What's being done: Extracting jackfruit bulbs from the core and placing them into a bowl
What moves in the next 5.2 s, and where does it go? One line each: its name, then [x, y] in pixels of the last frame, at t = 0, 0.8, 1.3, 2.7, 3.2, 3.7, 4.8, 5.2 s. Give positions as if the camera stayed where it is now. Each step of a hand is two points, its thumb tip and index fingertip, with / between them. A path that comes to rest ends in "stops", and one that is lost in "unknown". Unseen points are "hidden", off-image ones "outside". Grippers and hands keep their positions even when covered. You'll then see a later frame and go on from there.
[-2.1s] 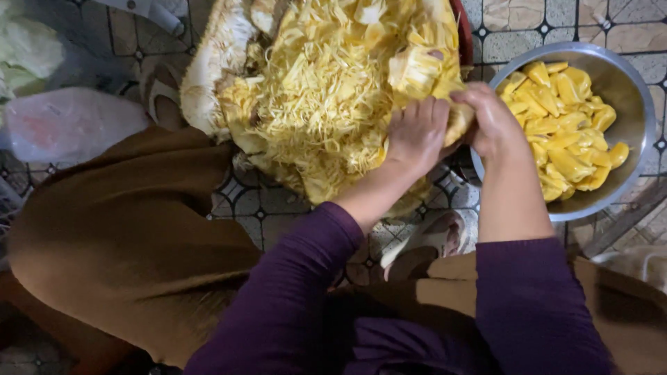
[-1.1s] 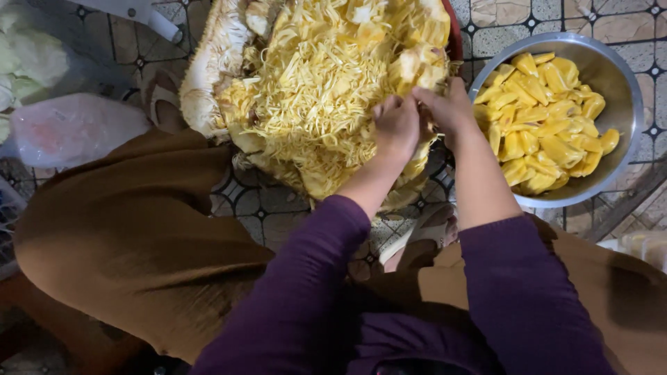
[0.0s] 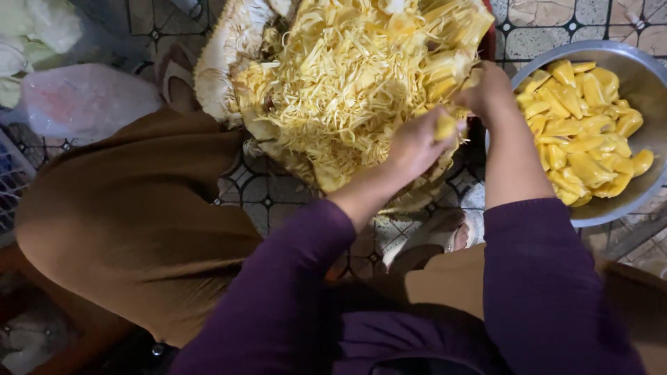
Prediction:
yellow jackfruit bulb: [445, 127] [376, 117] [376, 117] [376, 117] [376, 117] [376, 117] [376, 117] hidden
jackfruit chunk with white core: [448, 73] hidden hidden [442, 74] [438, 73] [446, 72] [435, 69] [436, 65]
left hand: [460, 129]/[449, 123] [449, 75]/[460, 64] [429, 70]/[454, 55] [454, 114]/[446, 102] [453, 105]/[442, 107] [441, 113]/[440, 108] [435, 109]/[430, 113] [429, 111]/[421, 115]
right hand: [451, 104]/[484, 63] [450, 95]/[457, 90] [461, 112]/[473, 89] [479, 77]/[477, 80] [432, 100]/[452, 86] [450, 122]/[451, 87] [455, 84]/[452, 80] [462, 85]/[464, 74]

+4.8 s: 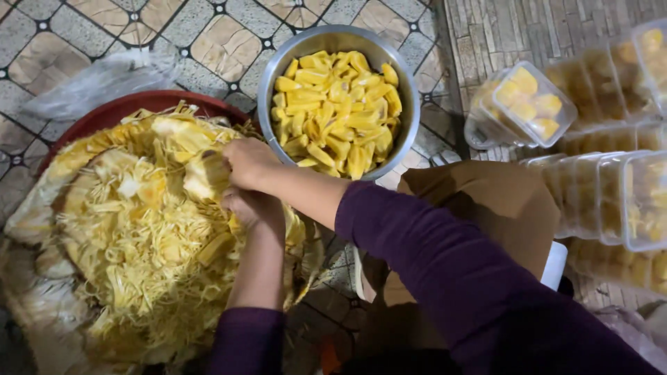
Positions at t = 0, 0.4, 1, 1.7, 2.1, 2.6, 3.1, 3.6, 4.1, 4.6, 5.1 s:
yellow jackfruit bulb: hidden hidden hidden [141, 252] [130, 326] [141, 335] [124, 310] [90, 317] [28, 327] [96, 297] [104, 309]
left hand: [246, 187]/[246, 193] [243, 194]/[245, 199] [245, 205]/[235, 214] [117, 250]/[135, 242] [55, 343]/[127, 309] [65, 350]/[155, 300] [110, 336]/[138, 290] [57, 328]/[89, 294] outside/[23, 295] [98, 309]/[92, 283] [130, 317]/[92, 309]
right hand: [228, 172]/[225, 170] [234, 166]/[228, 157] [257, 169]/[241, 152] [214, 183]/[218, 185] [160, 315]/[134, 295] [135, 298]/[125, 310] [123, 311]/[100, 293] [137, 261]/[108, 252] [184, 241]/[146, 229] [113, 280]/[97, 278] [106, 258]/[92, 260]

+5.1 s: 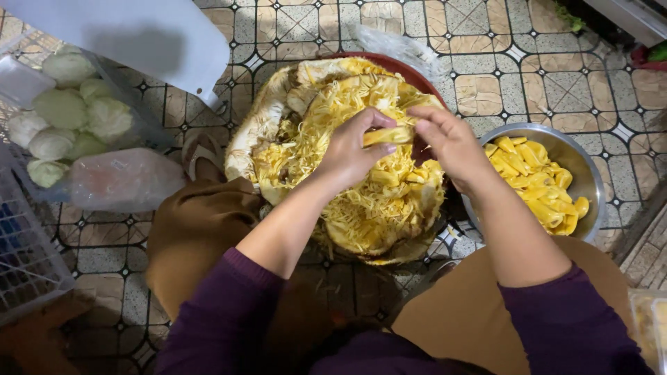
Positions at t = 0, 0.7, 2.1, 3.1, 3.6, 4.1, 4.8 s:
yellow jackfruit bulb: [386, 136] [388, 151] [394, 174] [404, 162] [440, 168] [512, 172] hidden
left hand: [394, 152]/[390, 130] [394, 150]/[402, 134] [388, 142]/[390, 148] [414, 176]/[407, 164] [449, 182]/[441, 167] [404, 160]/[407, 155] [421, 157]/[444, 130]
right hand: [422, 117]/[409, 112] [457, 104]/[445, 111] [410, 168]/[404, 157] [461, 184]/[456, 160] [444, 170]/[447, 155] [501, 183]/[505, 166] [429, 155]/[437, 154]

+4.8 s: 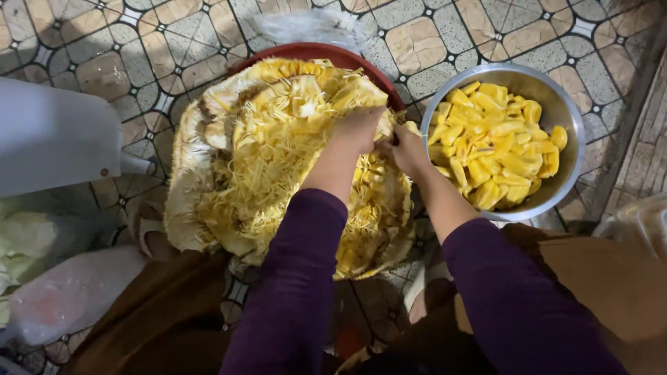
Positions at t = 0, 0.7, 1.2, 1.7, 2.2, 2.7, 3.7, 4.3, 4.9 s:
kitchen knife with black handle: hidden hidden hidden hidden hidden hidden [440, 203] [464, 167] [421, 160]
left hand: [370, 146]/[383, 109] [369, 146]/[382, 116] [368, 137]/[369, 127] [368, 134]/[371, 123] [395, 118]/[385, 117] [373, 133]/[388, 128] [386, 130]/[380, 111] [376, 127]/[383, 127] [393, 151]/[370, 118]
right hand: [376, 143]/[386, 137] [383, 139]/[389, 118] [377, 141]/[385, 109] [382, 142]/[388, 116] [546, 134]/[534, 119] [413, 201]/[408, 195] [448, 239]/[455, 229] [454, 201]/[452, 198] [434, 182]/[439, 177]

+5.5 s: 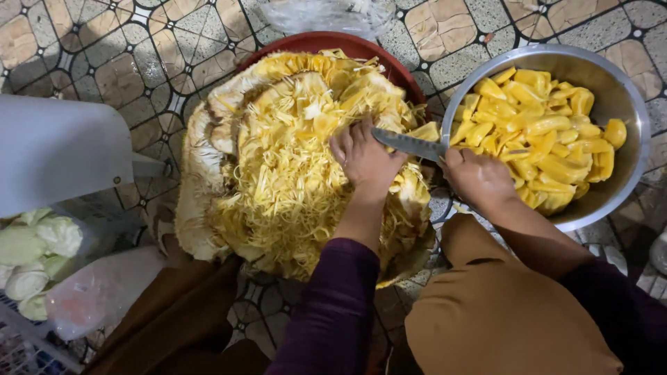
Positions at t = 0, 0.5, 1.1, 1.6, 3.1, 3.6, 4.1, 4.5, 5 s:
kitchen knife with black handle: [429, 150] [425, 145] [423, 133] [416, 124] [430, 165] [414, 165] [402, 162] [423, 138] [422, 131]
small pale jackfruit core piece: hidden hidden hidden hidden [383, 106] [371, 103] [357, 85] hidden hidden
left hand: [401, 149]/[368, 119] [401, 149]/[370, 125] [406, 148]/[373, 127] [407, 146]/[373, 128] [386, 112]/[379, 110] [375, 117]/[367, 115] [358, 107]/[347, 107] [375, 107]/[357, 72] [377, 118]/[373, 73]
right hand: [449, 168]/[457, 169] [443, 164]/[451, 161] [436, 153]/[442, 150] [427, 144]/[433, 134] [431, 163]/[428, 176] [415, 162]/[408, 172] [404, 164]/[397, 176] [426, 134]/[420, 144] [422, 125]/[419, 144]

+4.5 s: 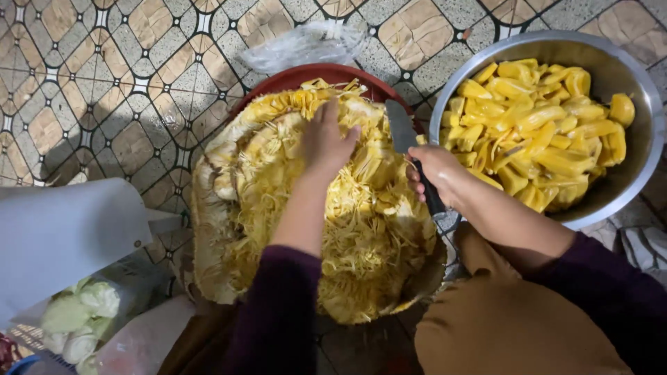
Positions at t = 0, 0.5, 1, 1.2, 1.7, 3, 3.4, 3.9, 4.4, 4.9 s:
kitchen knife with black handle: [411, 154] [407, 148] [424, 143] [457, 150] [460, 159] [488, 165] [536, 146] [498, 166] [437, 203] [419, 204]
left hand: [356, 133]/[333, 103] [361, 142]/[349, 100] [358, 120]/[363, 110] [363, 122]/[356, 108] [402, 149]/[405, 141] [400, 180]/[396, 156] [404, 150]/[395, 146] [400, 164]/[397, 161] [397, 176]/[389, 160] [395, 182]/[390, 166]
right hand: [412, 150]/[409, 160] [406, 143]/[406, 161] [429, 142]/[428, 156] [436, 171]/[457, 168] [451, 165]/[454, 172] [488, 184]/[479, 170] [526, 167]/[535, 164] [503, 188]/[495, 167] [443, 203]/[441, 216] [414, 219]/[418, 220]

